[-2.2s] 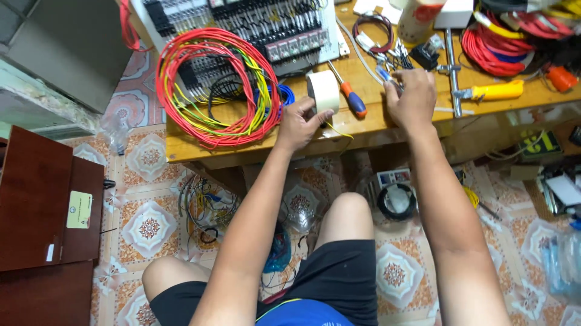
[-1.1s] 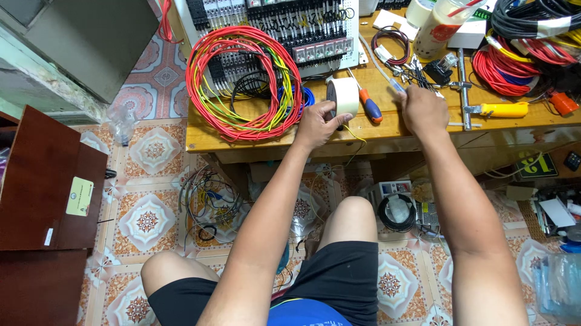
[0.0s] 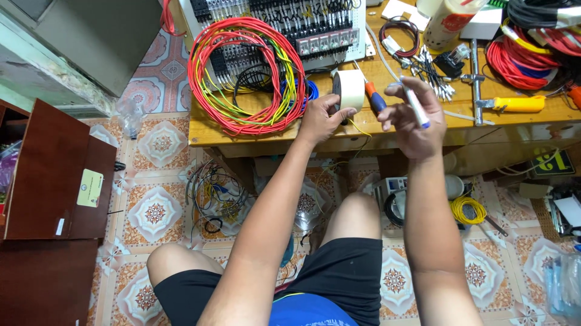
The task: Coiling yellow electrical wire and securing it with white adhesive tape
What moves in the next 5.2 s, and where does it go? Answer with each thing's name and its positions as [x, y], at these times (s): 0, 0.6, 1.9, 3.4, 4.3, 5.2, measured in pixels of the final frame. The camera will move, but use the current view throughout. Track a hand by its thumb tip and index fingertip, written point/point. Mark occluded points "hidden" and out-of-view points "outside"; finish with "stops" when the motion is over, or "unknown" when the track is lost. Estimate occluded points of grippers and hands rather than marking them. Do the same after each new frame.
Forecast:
white marker with blue end: [415, 106] [384, 109] [383, 110] [388, 111] [402, 110] [447, 90]
right hand: [403, 99]/[408, 79] [361, 98]/[367, 93] [360, 99]/[364, 98] [365, 99]/[370, 98] [378, 96]/[381, 96] [451, 77]/[441, 85]

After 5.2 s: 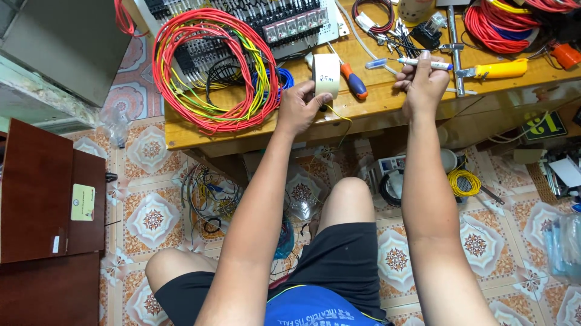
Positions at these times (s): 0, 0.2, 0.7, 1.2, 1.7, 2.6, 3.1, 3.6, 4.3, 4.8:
white marker with blue end: [427, 63] [426, 61] [416, 59] [403, 52] [377, 30] [358, 23] [355, 28] [356, 30] [368, 28] [366, 28]
translucent blue marker cap: [376, 63] [376, 63] [376, 63] [361, 63] [349, 50] [344, 50] [344, 50] [346, 53] [356, 54] [356, 55]
right hand: [429, 50]/[420, 59] [425, 49]/[413, 61] [415, 50]/[409, 60] [396, 42]/[396, 51] [364, 27]/[368, 38] [349, 26]/[360, 31] [344, 34]/[354, 37] [344, 41]/[358, 40] [355, 37]/[368, 36] [355, 38]/[364, 35]

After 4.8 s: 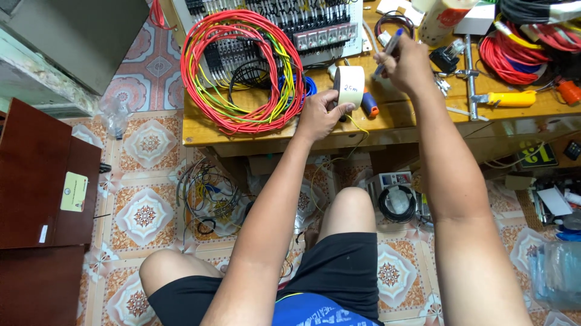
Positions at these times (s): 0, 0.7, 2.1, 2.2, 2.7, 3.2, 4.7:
roll of white adhesive tape: [350, 85] [351, 79] [403, 71] [403, 69] [397, 72] stops
white marker with blue end: [391, 45] [404, 97] stops
translucent blue marker cap: [379, 70] [387, 79] [375, 80] stops
yellow-green electrical wire: [361, 129] [363, 126] [362, 127] [362, 129] [354, 134] [310, 202] [240, 221]
left hand: [352, 106]/[350, 100] [354, 100]/[350, 97] [352, 98]/[349, 97] [353, 99]/[350, 99] [352, 120]/[352, 123] [305, 204]/[307, 206] [243, 259]/[255, 242]
right hand: [378, 53]/[387, 51] [394, 99]/[394, 90] [415, 76]/[411, 74] [412, 79]/[409, 74] [349, 148]/[354, 130] [316, 201]/[315, 200] [298, 248]/[303, 249]

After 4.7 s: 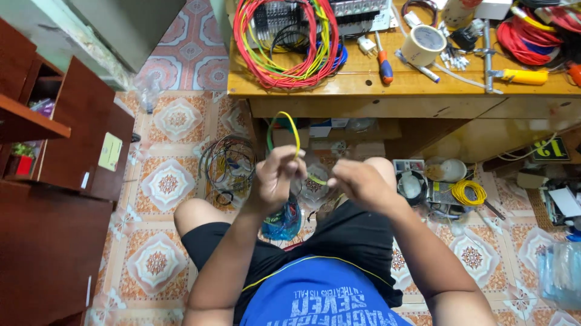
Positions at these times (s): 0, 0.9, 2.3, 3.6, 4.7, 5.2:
yellow-green electrical wire: [290, 140] [315, 154] [311, 158] [310, 143] [272, 144] [302, 162]
left hand: [296, 164]/[305, 154] [303, 151]/[317, 162] [297, 155]/[314, 155] [287, 146]/[301, 150] [258, 133]/[270, 139] [288, 155]/[299, 165]
right hand: [337, 174]/[341, 177] [324, 159]/[333, 157] [325, 143]/[324, 150] [341, 135]/[355, 132] [312, 184]/[317, 189] [304, 156]/[307, 142]

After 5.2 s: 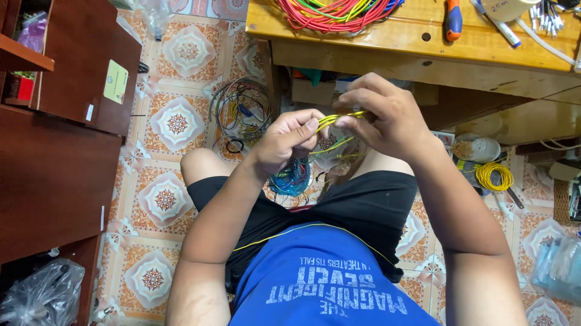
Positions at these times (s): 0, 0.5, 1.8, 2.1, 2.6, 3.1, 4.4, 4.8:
yellow-green electrical wire: [331, 129] [336, 123] [310, 92] [294, 91] [311, 61] [374, 109] [377, 106] [380, 113]
left hand: [314, 117]/[327, 131] [320, 106]/[332, 121] [257, 69]/[266, 90] [236, 71]/[245, 91] [268, 55]/[282, 77] [362, 107]/[358, 128] [343, 78]/[353, 102] [348, 80]/[354, 99]
right hand: [335, 122]/[341, 105] [347, 113]/[349, 112] [455, 63]/[452, 71] [511, 73]/[520, 62] [445, 112]/[445, 110] [366, 150]/[375, 148] [400, 82]/[397, 93] [397, 71]/[400, 62]

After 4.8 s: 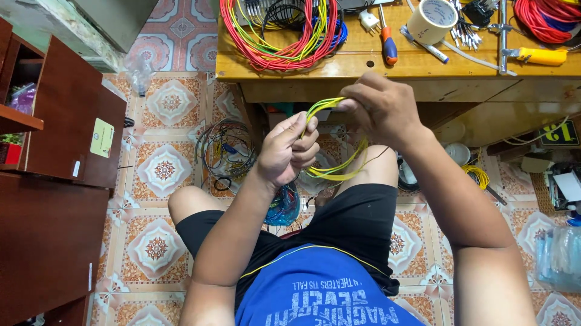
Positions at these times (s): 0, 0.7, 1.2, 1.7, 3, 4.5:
yellow-green electrical wire: [333, 136] [332, 139] [327, 146] [260, 131] [309, 149] [331, 158]
left hand: [302, 113]/[310, 127] [303, 116]/[310, 133] [304, 128]/[308, 149] [208, 124]/[215, 138] [275, 136]/[278, 150] [317, 145]/[310, 167]
right hand: [340, 101]/[341, 94] [325, 127]/[317, 98] [333, 117]/[347, 122] [498, 77]/[500, 73] [448, 109]/[452, 103] [359, 153]/[357, 124]

